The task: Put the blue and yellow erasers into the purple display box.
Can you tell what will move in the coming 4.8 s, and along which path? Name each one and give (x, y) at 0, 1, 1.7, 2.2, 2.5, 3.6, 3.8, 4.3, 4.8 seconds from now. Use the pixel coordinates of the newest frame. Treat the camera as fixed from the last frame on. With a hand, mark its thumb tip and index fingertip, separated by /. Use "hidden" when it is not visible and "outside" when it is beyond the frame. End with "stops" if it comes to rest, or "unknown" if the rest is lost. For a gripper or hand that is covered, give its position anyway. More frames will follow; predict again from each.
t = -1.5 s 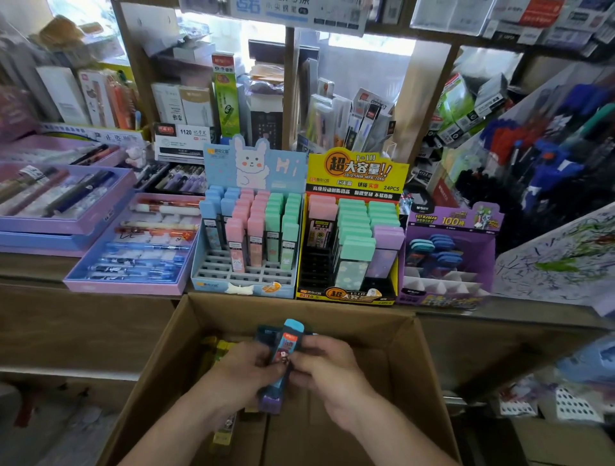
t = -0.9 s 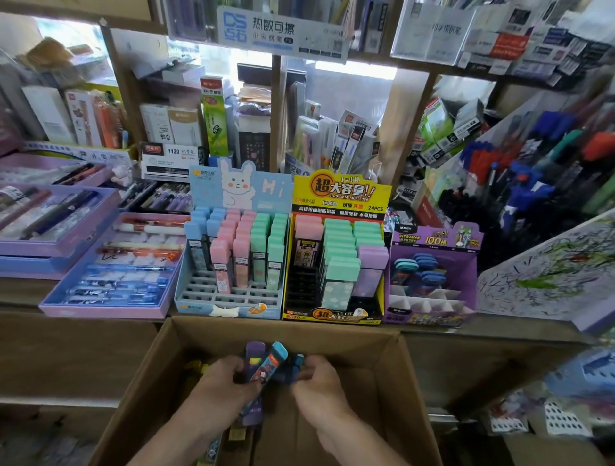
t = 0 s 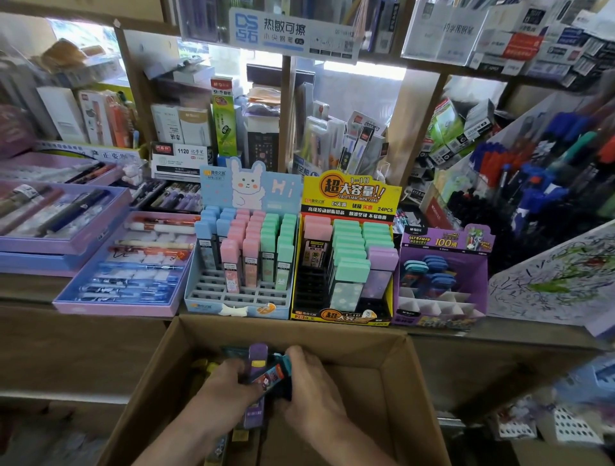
teal eraser case: (271, 376) (254, 366) (261, 370) (296, 370) (310, 372) (329, 344) stops
teal eraser case: hidden (269, 383) (289, 365) (309, 351) (320, 346) (321, 307) stops
dark blue eraser case: hidden hidden (272, 388) (290, 399) (342, 347) (454, 300) (466, 294) (454, 275) (448, 274)
purple eraser case: (256, 384) (238, 363) (238, 373) (264, 384) (281, 385) (296, 356) stops
left hand: (266, 385)/(264, 373) (243, 365)/(242, 358) (254, 366)/(251, 354) (285, 380)/(277, 371) (304, 385)/(305, 375) (319, 363)/(324, 338) (318, 360)/(322, 337) stops
right hand: (277, 398)/(282, 351) (265, 396)/(276, 353) (286, 385)/(300, 370) (307, 382)/(302, 365) (334, 355)/(326, 350) (481, 296)/(479, 286) (494, 288)/(494, 276) (471, 271)/(466, 257) (460, 272)/(459, 256)

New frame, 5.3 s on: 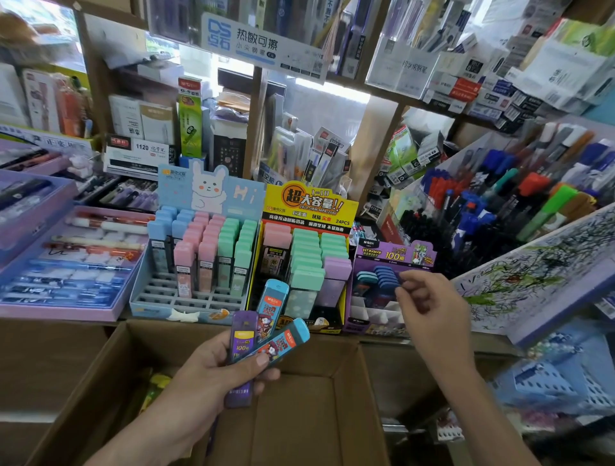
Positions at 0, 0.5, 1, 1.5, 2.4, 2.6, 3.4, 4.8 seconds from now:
teal eraser case: (277, 346) (277, 346) (328, 324) (419, 301) (390, 282) (379, 281) (363, 278) (366, 274)
teal eraser case: (269, 310) (267, 311) (270, 321) (270, 322) (270, 323) (268, 323) (270, 324) (383, 275)
left hand: (267, 367)/(269, 340) (270, 370)/(271, 339) (266, 341)/(271, 330) (259, 347)/(266, 330) (258, 351)/(266, 332) (256, 349)/(264, 331) (257, 354)/(264, 334) (259, 355)/(271, 350)
right hand: (398, 292)/(398, 278) (309, 333)/(310, 319) (356, 320)/(354, 307) (443, 294)/(444, 284) (410, 281)/(409, 269) (396, 280)/(394, 267) (376, 276)/(375, 271) (397, 267)/(394, 253)

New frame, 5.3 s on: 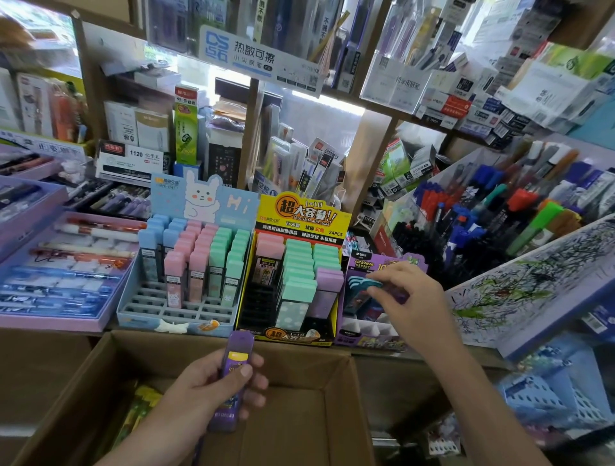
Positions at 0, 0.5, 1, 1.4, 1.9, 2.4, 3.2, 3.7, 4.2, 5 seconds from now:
purple eraser case: (233, 380) (234, 381) (250, 382) (284, 372) (376, 336) (420, 291) (398, 291) (400, 292) hidden hidden
yellow eraser case: hidden hidden hidden hidden hidden (177, 435) (177, 435) (177, 435) (177, 435) (195, 444)
yellow eraser case: hidden hidden hidden hidden hidden hidden hidden hidden (145, 453) outside
left hand: (249, 373)/(259, 365) (252, 376)/(261, 367) (258, 378)/(266, 359) (287, 381)/(290, 369) (256, 379)/(264, 369) (215, 384)/(216, 377) (219, 369)/(217, 356) unknown
right hand: (372, 289)/(367, 278) (362, 298)/(365, 287) (357, 304)/(354, 297) (316, 340)/(311, 331) (388, 325)/(385, 315) (432, 290)/(428, 280) (399, 299)/(399, 287) (360, 327)/(363, 314) (232, 408)/(225, 394) (192, 456)/(196, 444)

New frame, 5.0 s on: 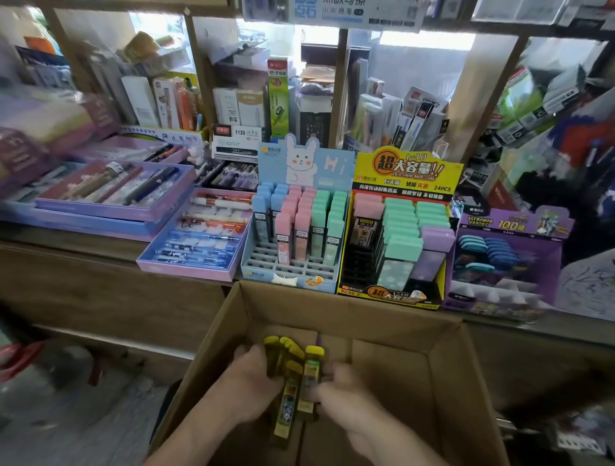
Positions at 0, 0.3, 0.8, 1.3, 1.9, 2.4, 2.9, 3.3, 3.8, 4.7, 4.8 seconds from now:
yellow eraser case: (309, 380) (317, 385) (318, 377) (318, 350) (383, 343) (526, 304) (571, 257) (552, 251) (544, 251) (548, 246) (548, 246)
yellow eraser case: (287, 402) (302, 411) (304, 419) (314, 388) (358, 361) (388, 339) (402, 341) (402, 342) (401, 334) (437, 328) (474, 313)
yellow eraser case: hidden hidden hidden hidden (344, 309) (378, 282) (397, 283) (398, 282) (399, 281) (397, 317) (396, 317)
yellow eraser case: (272, 354) (280, 367) (288, 381) (284, 378) (323, 359) (349, 324) (366, 324) (366, 320) (365, 309) stops
left hand: (281, 373)/(270, 355) (303, 397)/(281, 378) (311, 403)/(296, 385) (323, 366)/(307, 361) (364, 344)/(364, 342) (397, 318)/(394, 317) (426, 324)/(412, 330) (429, 322)/(408, 327) (413, 330)/(411, 330) (400, 305)/(405, 311) (401, 314)/(401, 323)
right hand: (307, 389)/(310, 380) (298, 400)/(312, 378) (303, 418)/(309, 390) (310, 382)/(311, 366) (363, 346)/(369, 332) (524, 292)/(528, 277) (589, 248)/(587, 240) (565, 257)/(568, 245) (563, 266)/(563, 261) (446, 307)/(446, 297) (484, 299)/(482, 287)

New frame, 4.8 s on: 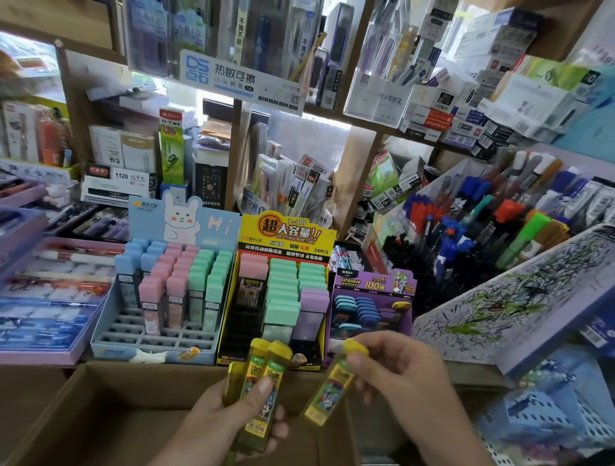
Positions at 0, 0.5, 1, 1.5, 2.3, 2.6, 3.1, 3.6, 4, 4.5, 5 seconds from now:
yellow eraser case: (334, 383) (435, 314) (405, 310) stops
yellow eraser case: (266, 395) (268, 404) (280, 400) (287, 389) (380, 345) (423, 315) (403, 312) stops
yellow eraser case: (255, 368) (283, 349) (286, 348) (280, 358) (272, 384) (273, 388) (280, 388) (292, 388) (306, 393) (417, 315) (407, 316)
yellow eraser case: hidden (262, 368) (263, 370) (258, 365) (258, 363) (259, 367) (263, 371) (267, 376) (273, 383) (279, 398) (285, 402)
yellow eraser case: (234, 384) (238, 386) (240, 386) (236, 382) (237, 380) (237, 383) (240, 384) (242, 386) (248, 392) stops
left hand: (272, 389)/(278, 395) (278, 400)/(284, 398) (281, 402)/(288, 390) (286, 418)/(289, 384) (276, 388)/(286, 389) (277, 398)/(284, 393) (280, 401)/(286, 391) (282, 398)/(292, 388) (284, 391)/(296, 390) (288, 407)/(295, 400) (293, 414)/(293, 407)
right hand: (346, 365)/(343, 353) (449, 306)/(446, 294) (406, 316)/(404, 306) (357, 333)/(357, 328) (396, 335)/(394, 324) (437, 311)/(432, 303) (412, 319)/(414, 308) (381, 327)/(380, 321) (329, 362)/(325, 351) (430, 312)/(429, 302) (419, 307)/(418, 298)

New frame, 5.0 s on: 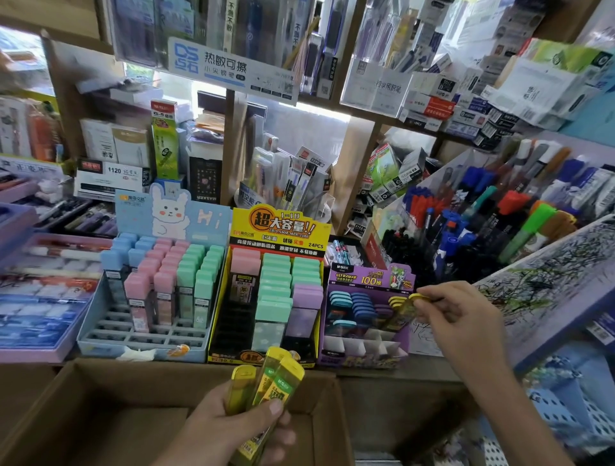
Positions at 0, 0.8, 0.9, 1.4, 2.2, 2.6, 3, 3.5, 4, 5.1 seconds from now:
yellow eraser case: (273, 404) (309, 399) (317, 395) (355, 378) (407, 317) stops
yellow eraser case: (271, 361) (296, 372) (304, 370) (341, 355) (335, 375) (339, 373) (360, 372) (414, 343) (417, 319) (416, 324)
yellow eraser case: (240, 390) (273, 379) (283, 375) (317, 362) (317, 358) (319, 359) (333, 360) (330, 354) (324, 355) (361, 374)
left hand: (282, 415)/(284, 407) (319, 410)/(317, 393) (330, 407)/(325, 387) (353, 361)/(364, 360) (341, 363)/(352, 366) (345, 365)/(353, 358) (365, 370)/(368, 355) (353, 357)/(365, 362) (350, 357)/(352, 363) (370, 355)/(384, 349)
right hand: (417, 303)/(416, 294) (408, 314)/(408, 301) (409, 312)/(406, 304) (377, 348)/(374, 336) (417, 310)/(415, 300) (407, 322)/(409, 310) (386, 333)/(381, 331) (433, 329)/(432, 318) (441, 315)/(437, 306) (402, 341)/(396, 330)

